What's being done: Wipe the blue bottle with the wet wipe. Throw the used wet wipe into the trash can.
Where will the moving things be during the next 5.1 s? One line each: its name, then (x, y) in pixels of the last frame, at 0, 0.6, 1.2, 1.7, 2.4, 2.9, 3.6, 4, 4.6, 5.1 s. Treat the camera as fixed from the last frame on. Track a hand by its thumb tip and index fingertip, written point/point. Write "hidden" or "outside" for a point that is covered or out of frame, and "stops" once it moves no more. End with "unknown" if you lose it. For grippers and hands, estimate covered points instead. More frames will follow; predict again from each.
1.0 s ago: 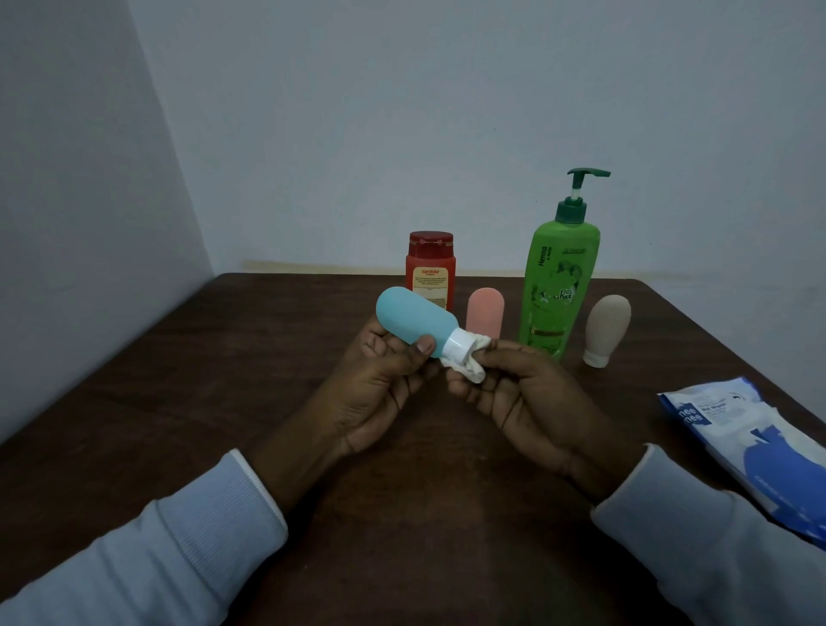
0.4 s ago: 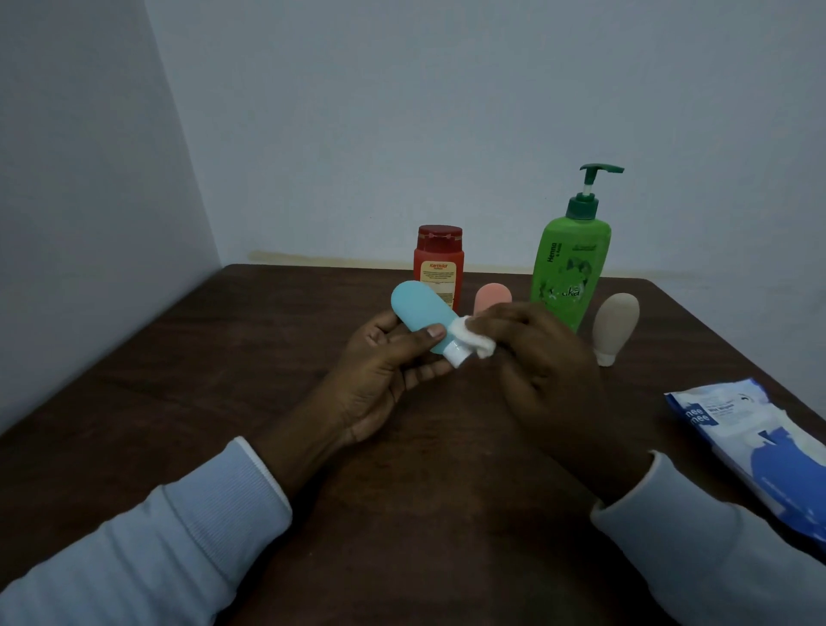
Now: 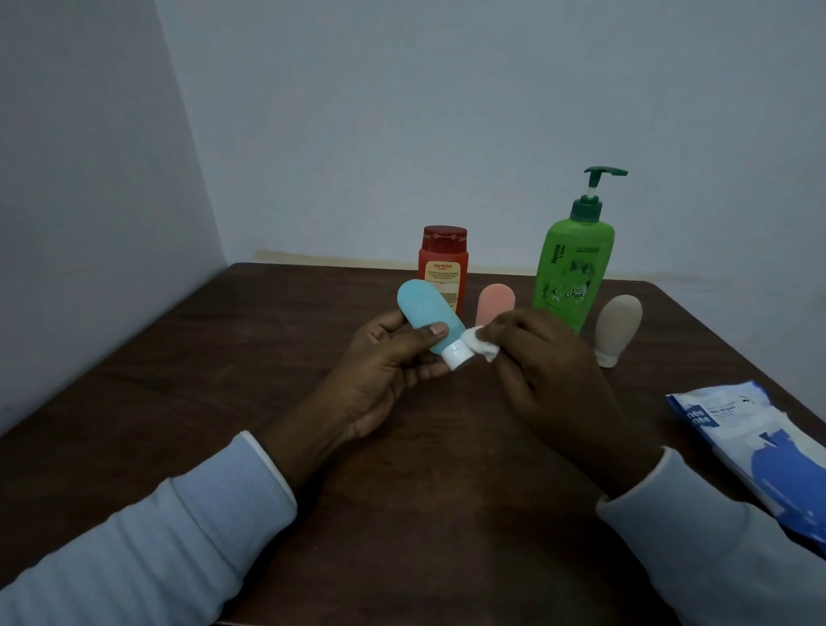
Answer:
small blue squeeze bottle: (432, 316) (473, 355) (446, 318) (382, 307) (389, 310) (391, 310) (396, 320) (396, 320) (396, 320) hidden
crumpled white wet wipe: (480, 342) (486, 310) (460, 382) (470, 363) (464, 369) (463, 371) (487, 338) (580, 340) outside outside
left hand: (436, 333)/(436, 310) (458, 358)/(477, 345) (428, 324)/(448, 316) (393, 322)/(379, 296) (394, 337)/(386, 301) (394, 337)/(386, 303) (391, 281)/(393, 282) (584, 352)/(586, 321) outside outside
right hand: (491, 354)/(477, 332) (512, 329)/(496, 298) (483, 367)/(463, 356) (489, 356)/(466, 348) (481, 361)/(462, 356) (481, 363)/(461, 359) (522, 336)/(503, 328) (616, 342)/(609, 330) outside outside

